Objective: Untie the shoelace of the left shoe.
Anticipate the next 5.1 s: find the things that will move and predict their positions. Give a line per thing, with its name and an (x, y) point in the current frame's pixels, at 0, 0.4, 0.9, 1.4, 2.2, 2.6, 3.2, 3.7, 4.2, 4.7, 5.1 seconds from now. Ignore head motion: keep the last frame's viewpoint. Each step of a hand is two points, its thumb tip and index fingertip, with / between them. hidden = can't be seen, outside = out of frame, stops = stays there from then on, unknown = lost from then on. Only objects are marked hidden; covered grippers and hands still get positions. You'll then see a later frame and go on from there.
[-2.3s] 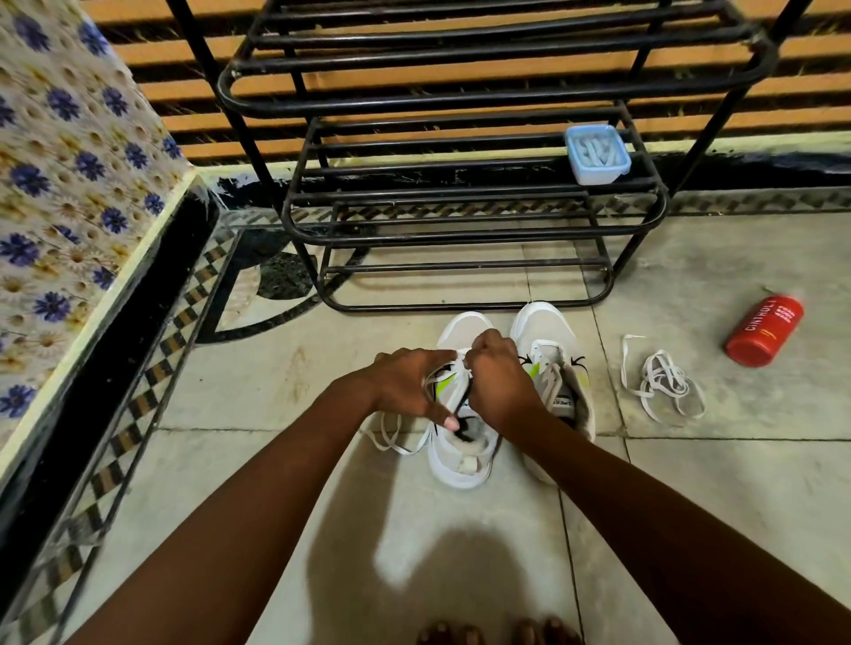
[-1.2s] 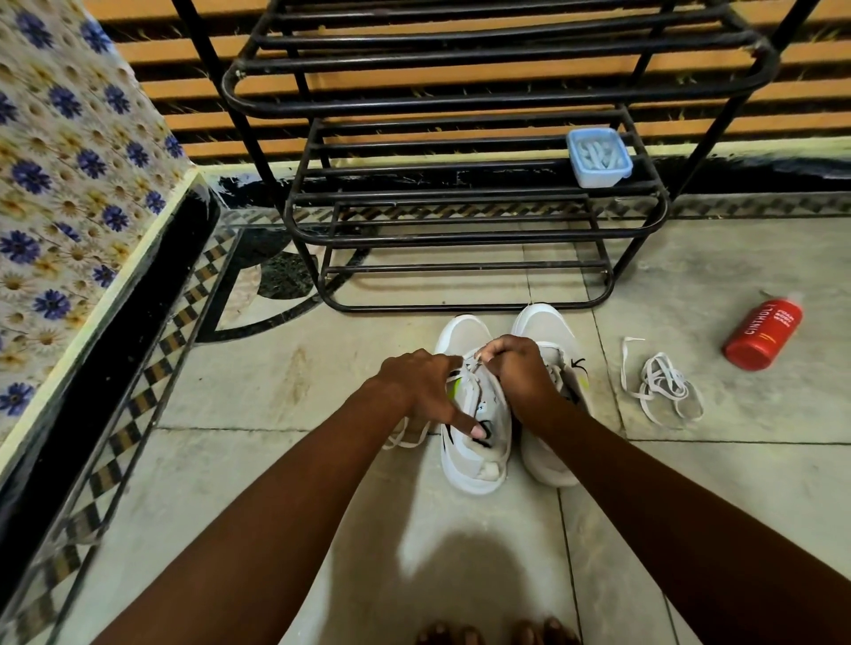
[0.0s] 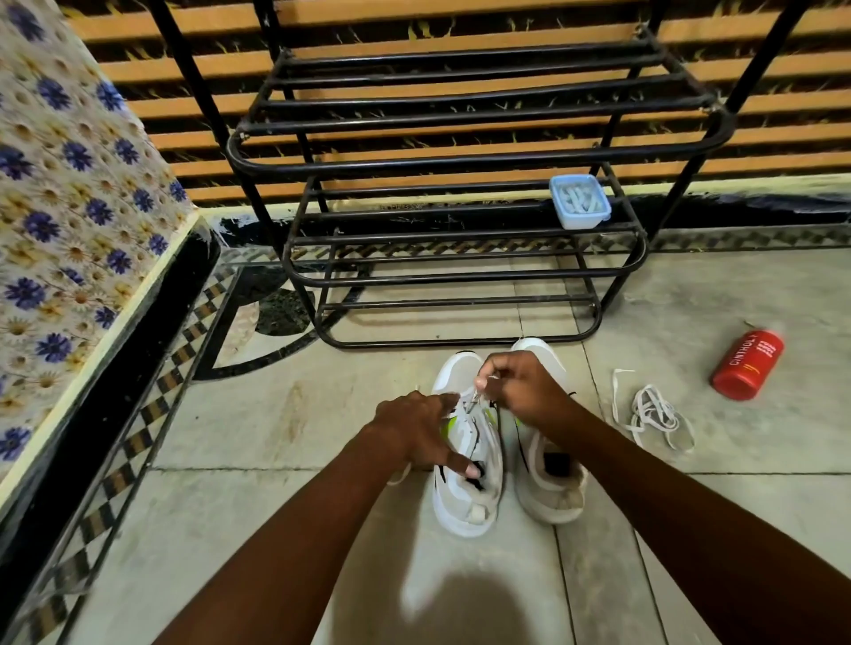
left hand: (484, 475)/(459, 396) (485, 477)/(460, 401) (488, 477)/(459, 395) (489, 476)/(459, 394) (484, 477)/(458, 395) (487, 477)/(459, 396) (484, 475)/(458, 395) (473, 456)/(458, 396) (474, 456)/(458, 395) (456, 402)/(469, 402) (461, 403)/(466, 388)
right hand: (474, 386)/(478, 391) (481, 384)/(482, 397) (492, 412)/(485, 394) (487, 370)/(489, 381) (499, 399)/(491, 403) (506, 357)/(507, 370) (491, 411)/(503, 414) (502, 419)/(517, 419) (517, 385)/(512, 387) (481, 430)/(495, 428) (485, 451)/(488, 440)

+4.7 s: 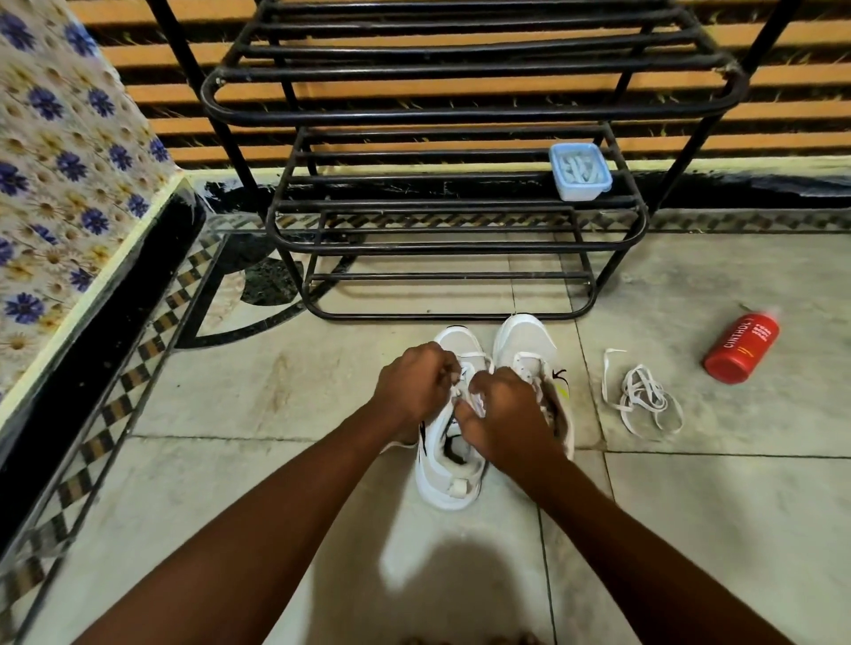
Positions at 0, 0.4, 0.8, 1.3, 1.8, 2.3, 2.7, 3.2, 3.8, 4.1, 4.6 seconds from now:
white shoelace: (464, 379) (472, 370) (459, 368) (457, 369) (460, 369) (457, 371) (463, 370) (433, 363) (431, 363) (417, 369) (425, 378)
left hand: (444, 375)/(458, 376) (449, 377)/(455, 363) (431, 359)/(427, 359) (440, 362)/(442, 367) (446, 372)/(442, 377) (445, 360)/(438, 373) (450, 359)/(444, 350) (368, 301)/(372, 306) (393, 317)/(410, 318) (381, 318)/(391, 320) (404, 369)/(426, 365)
right hand: (468, 403)/(482, 402) (471, 425)/(474, 414) (472, 430)/(470, 412) (478, 423)/(468, 402) (470, 414)/(476, 381) (472, 414)/(482, 374) (477, 416)/(487, 374) (483, 421)/(482, 382) (479, 422)/(481, 392) (478, 424)/(477, 403) (481, 427)/(478, 399)

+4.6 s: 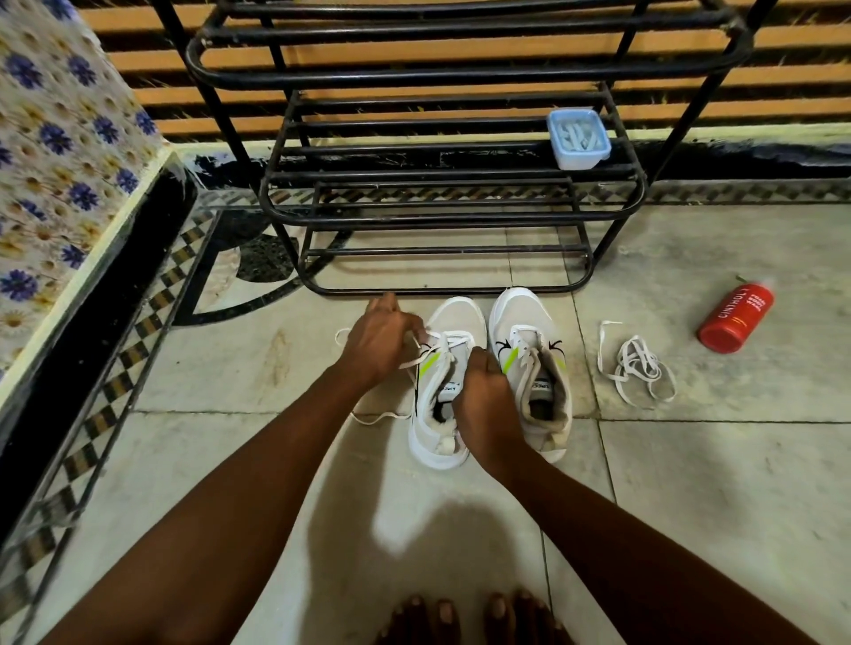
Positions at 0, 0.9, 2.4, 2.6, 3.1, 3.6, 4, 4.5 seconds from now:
white shoelace: (423, 351) (440, 347) (449, 346) (459, 336) (462, 338) (457, 341) (463, 337) (462, 337)
left hand: (402, 342)/(424, 339) (455, 407)/(437, 335) (467, 415)/(439, 352) (466, 414)/(437, 352) (467, 414)/(436, 351) (465, 415)/(437, 349) (466, 414)/(437, 350) (464, 416)/(434, 362)
right hand: (478, 398)/(475, 371) (463, 360)/(457, 348) (459, 341)/(460, 341) (462, 316)/(468, 318) (476, 291)/(475, 307) (478, 334)/(475, 319) (478, 308)/(482, 304) (490, 317)/(481, 304)

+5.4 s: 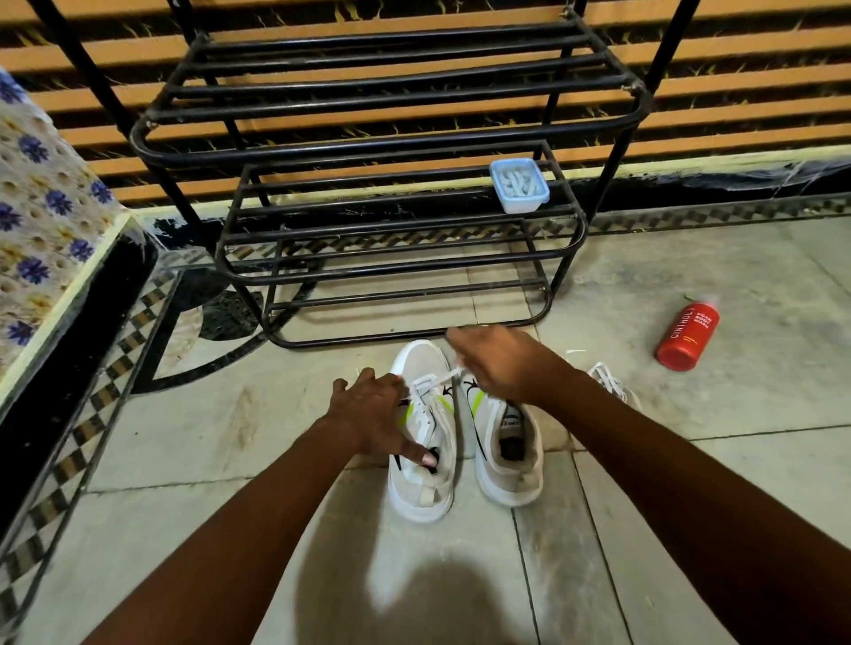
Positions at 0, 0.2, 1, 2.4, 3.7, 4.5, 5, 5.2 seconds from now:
white shoelace: (436, 380) (434, 385) (452, 368) (421, 371) (369, 327) (401, 376) (371, 361) (405, 380)
left hand: (437, 463)/(407, 405) (437, 464)/(409, 403) (435, 461)/(407, 398) (388, 348)/(394, 372) (329, 268)/(343, 286) (380, 367)/(390, 365) (349, 320)/(361, 340) (402, 378)/(401, 364)
right hand: (465, 357)/(458, 351) (472, 387)/(467, 385) (476, 356)/(491, 359) (408, 418)/(418, 409) (412, 418)/(417, 401) (411, 420)/(417, 403) (413, 420)/(420, 406) (426, 428)/(424, 418)

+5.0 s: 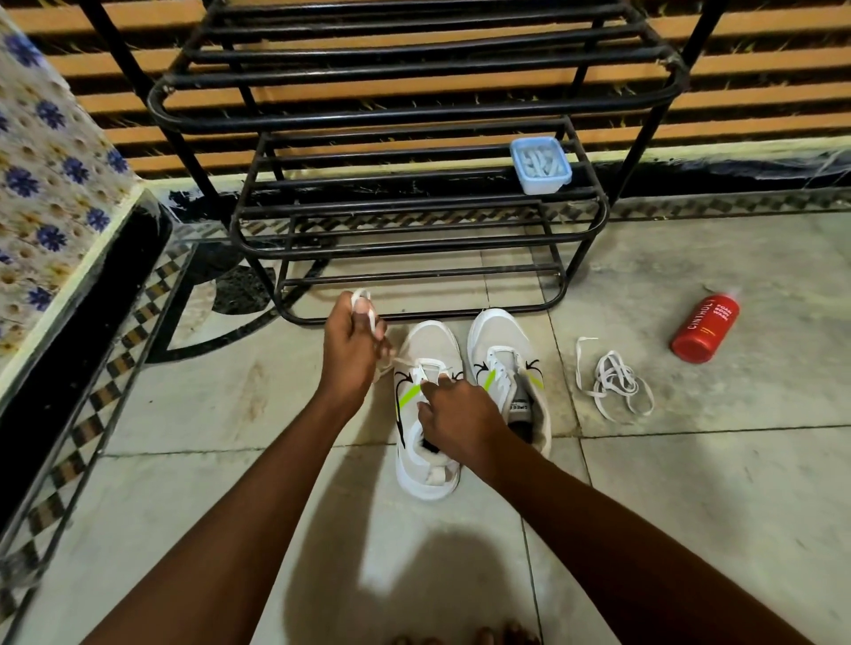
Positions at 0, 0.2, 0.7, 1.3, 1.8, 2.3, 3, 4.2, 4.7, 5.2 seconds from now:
white shoelace: (383, 339) (416, 360) (400, 352) (389, 356) (381, 359) (369, 371) (380, 358) (569, 346) (639, 379) (632, 385)
left hand: (362, 297)/(373, 317) (412, 357)/(412, 343) (420, 378)/(409, 374) (391, 360)/(381, 368) (380, 346)/(387, 349) (385, 394)/(369, 386) (398, 360)/(400, 359) (560, 342)/(567, 335) (624, 375)/(638, 375) (603, 402)/(595, 403)
right hand: (423, 400)/(430, 387) (435, 408)/(433, 398) (447, 415)/(438, 383) (448, 417)/(443, 386) (446, 417)/(443, 388) (444, 413)/(442, 388) (427, 385)/(408, 325) (568, 390)/(576, 374) (650, 398)/(649, 392) (655, 420)/(645, 416)

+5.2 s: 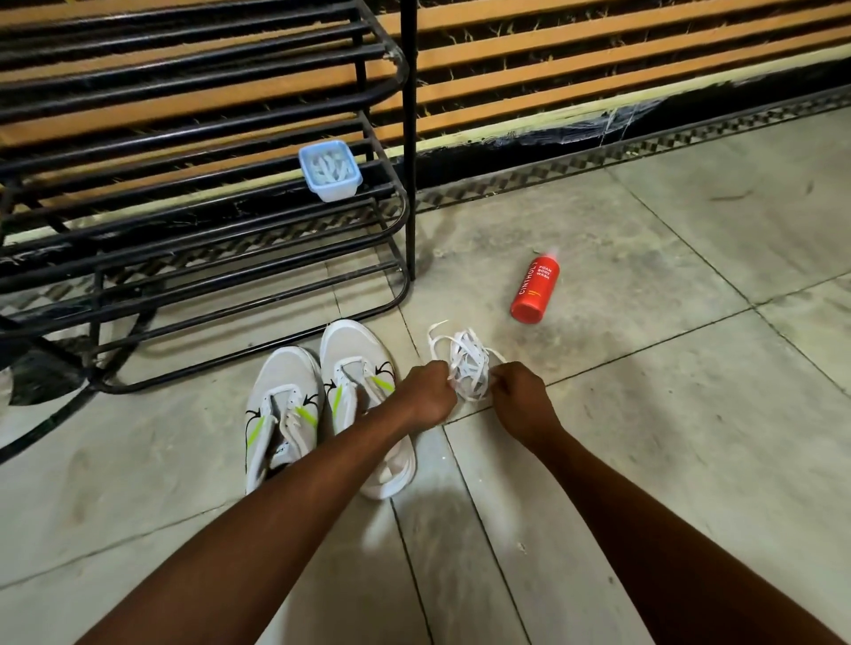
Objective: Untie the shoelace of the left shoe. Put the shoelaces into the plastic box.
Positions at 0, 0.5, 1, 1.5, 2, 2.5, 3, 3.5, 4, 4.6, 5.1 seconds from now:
white shoelace: (468, 364) (444, 365) stops
small plastic box: (331, 178) (331, 178) (331, 178) (325, 175) (261, 252) (222, 324) (211, 407) (199, 432) (200, 451) (72, 501) (97, 506)
blue plastic lid: (330, 165) (330, 165) (330, 165) (325, 166) (262, 244) (225, 317) (213, 401) (204, 427) (193, 449) (177, 512) (177, 502)
left hand: (451, 386)/(446, 389) (398, 344)/(404, 334) (295, 237)/(300, 225) (308, 202)/(307, 168) (220, 280)/(225, 261) (176, 344)/(177, 329) (173, 407)/(207, 367) (172, 412)/(180, 403) (175, 432)/(181, 432) (43, 510)/(73, 483) (53, 520)/(85, 499)
right hand: (502, 388)/(496, 386) (448, 343)/(435, 332) (373, 223)/(358, 209) (346, 173)/(341, 166) (285, 250)/(286, 248) (235, 343)/(253, 279) (205, 400)/(216, 369) (194, 426)/(209, 392) (177, 448)/(173, 405) (201, 477)/(187, 479) (220, 494)/(215, 501)

